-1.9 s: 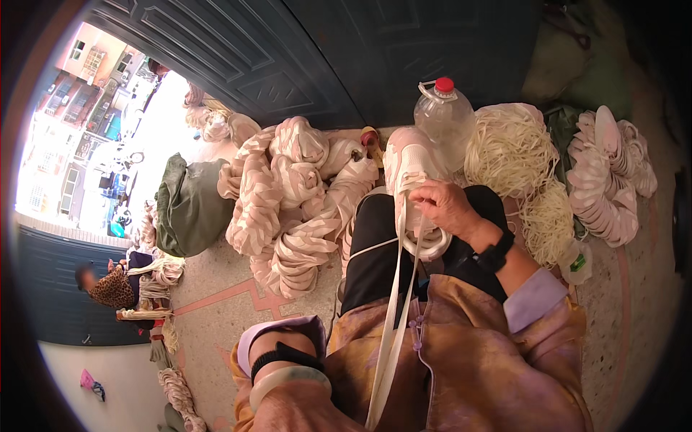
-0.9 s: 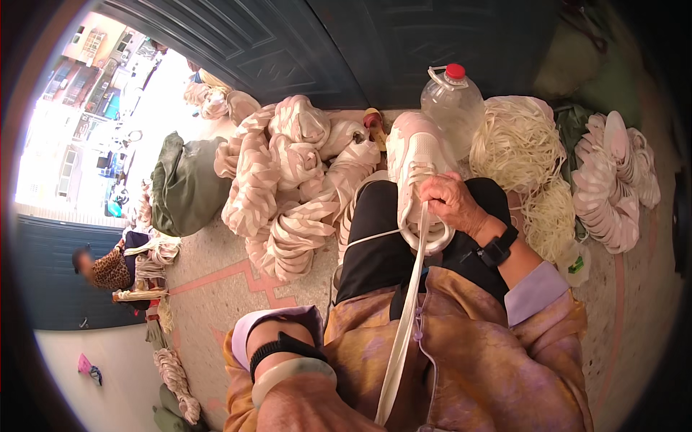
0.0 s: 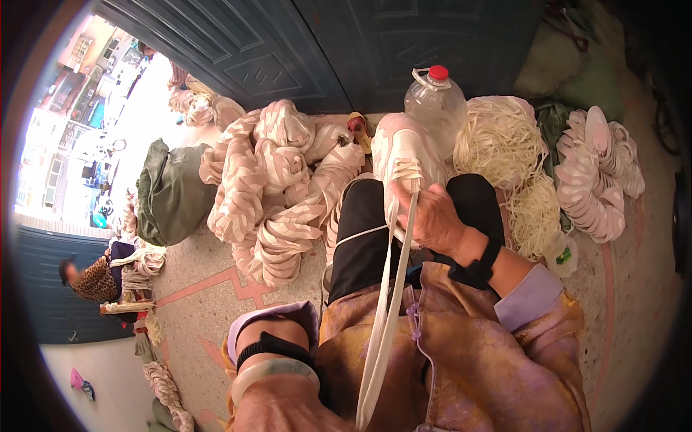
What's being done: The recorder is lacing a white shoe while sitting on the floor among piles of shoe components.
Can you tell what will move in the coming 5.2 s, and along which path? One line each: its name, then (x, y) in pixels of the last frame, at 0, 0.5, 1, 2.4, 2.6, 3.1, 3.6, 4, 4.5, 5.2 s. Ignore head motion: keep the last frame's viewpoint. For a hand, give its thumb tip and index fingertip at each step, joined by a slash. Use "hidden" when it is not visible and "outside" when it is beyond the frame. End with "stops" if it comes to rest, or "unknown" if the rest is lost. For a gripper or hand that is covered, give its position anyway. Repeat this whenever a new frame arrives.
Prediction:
white flat shoelace: (391, 286) (386, 261) (393, 261) (442, 223) (420, 244) (423, 211) (377, 182) (380, 182) (385, 190) (400, 176)
right hand: (405, 216)/(395, 196) (449, 240)/(445, 210) (438, 209)/(436, 171) (508, 412)/(495, 406) (512, 404)/(511, 390) (587, 225)/(573, 213) (535, 193)/(527, 193) (579, 179)/(573, 166) (543, 171)/(542, 165) (436, 188)/(445, 193)

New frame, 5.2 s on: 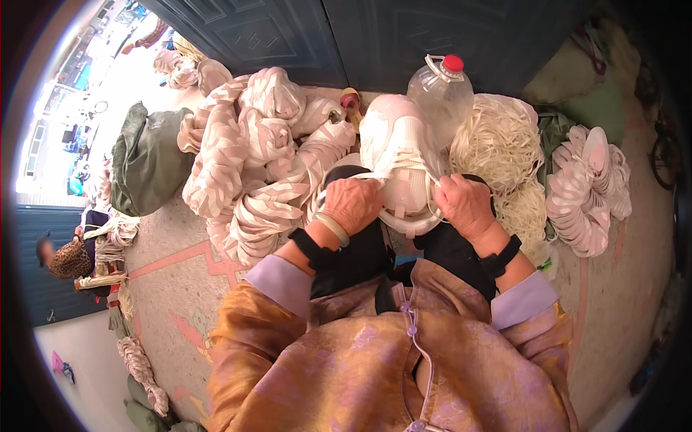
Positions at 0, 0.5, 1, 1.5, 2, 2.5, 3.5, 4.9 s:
white flat shoelace: (402, 168) (406, 168) (404, 170) (411, 158) (409, 158) (409, 157) (411, 157) (414, 160)
left hand: (379, 188)/(367, 196) (390, 190)/(376, 198) (372, 195)/(366, 194) (384, 170)/(385, 174) (399, 178)/(396, 173) (395, 175)/(392, 175) (401, 173)/(403, 172) (406, 178)/(406, 177)
right hand: (440, 187)/(448, 193) (425, 205)/(427, 199) (432, 207)/(432, 197) (425, 204)/(428, 197) (421, 205)/(425, 197) (421, 205)/(425, 199) (423, 207)/(425, 196) (424, 178)/(426, 180)

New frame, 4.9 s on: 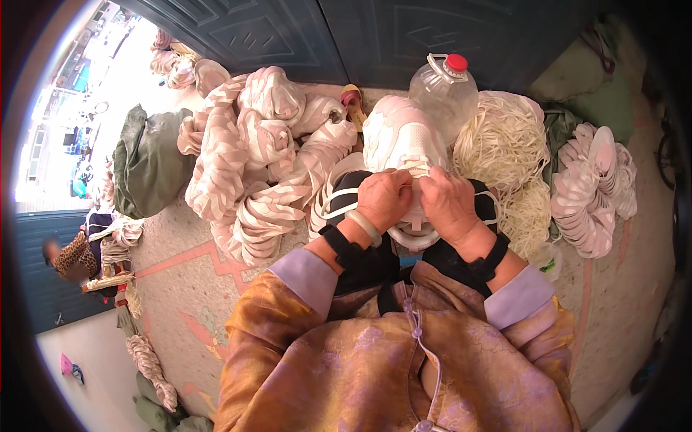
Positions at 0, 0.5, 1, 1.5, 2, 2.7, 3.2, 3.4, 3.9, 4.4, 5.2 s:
white flat shoelace: (414, 168) (417, 169) (427, 186) (421, 186) (474, 232) (477, 221) (472, 213) (460, 181) (456, 187) (421, 164) (421, 169)
white and pink shoe: (409, 168) (410, 169) (411, 172) (411, 171) (414, 170) (424, 177) (424, 177) (424, 177) (424, 177) (415, 172) (413, 173)
left hand: (406, 187)/(406, 186) (407, 187)/(407, 181) (387, 186)/(391, 166) (375, 187)/(389, 160) (434, 215)/(446, 197) (467, 113)/(456, 134) (401, 91)/(410, 119) (423, 96)/(428, 125) (460, 100)/(454, 130) (390, 71)/(405, 103) (384, 76)/(404, 105)
right hand: (424, 188)/(427, 190) (430, 184)/(428, 182) (518, 215)/(518, 212) (449, 193)/(449, 189) (547, 305)/(550, 300) (650, 202)/(642, 170) (620, 142)/(606, 138) unknown

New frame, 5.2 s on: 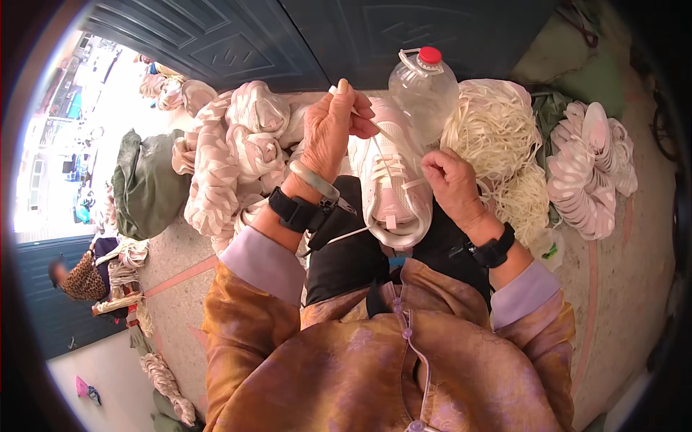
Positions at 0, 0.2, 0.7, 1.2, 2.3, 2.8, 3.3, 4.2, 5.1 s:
white flat shoelace: (396, 168) (396, 169) (396, 169) (391, 168) (389, 166) (390, 168) (393, 170) (422, 192) (393, 172)
left hand: (343, 82)/(369, 107) (342, 81)/(368, 106) (344, 81)/(369, 106) (336, 82)/(362, 105) (324, 85)/(352, 108) (325, 84)/(353, 108) (333, 82)/(359, 106) (481, 292)/(479, 276) (411, 243)/(411, 237)
right hand: (428, 168)/(426, 164) (427, 171)/(425, 167) (418, 175)/(417, 174) (403, 183)/(402, 180) (402, 184)/(404, 184) (403, 183)/(405, 183) (416, 172)/(414, 171) (450, 154)/(449, 157) (415, 192)/(415, 186)

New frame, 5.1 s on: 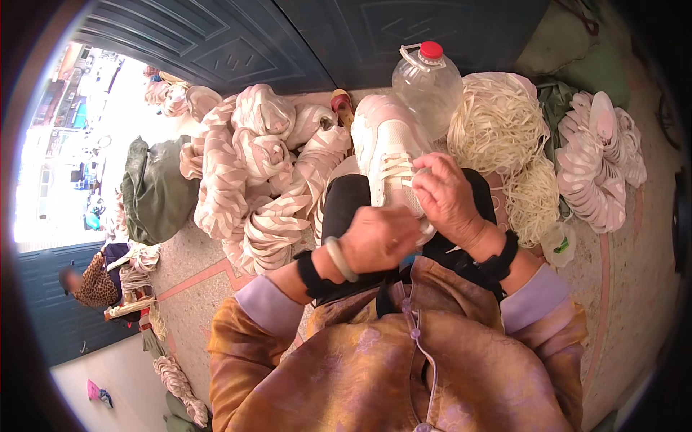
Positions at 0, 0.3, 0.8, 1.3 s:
left hand: (418, 241)/(417, 235) (392, 214)/(393, 198) (385, 202)/(383, 192) (385, 196)/(384, 187)

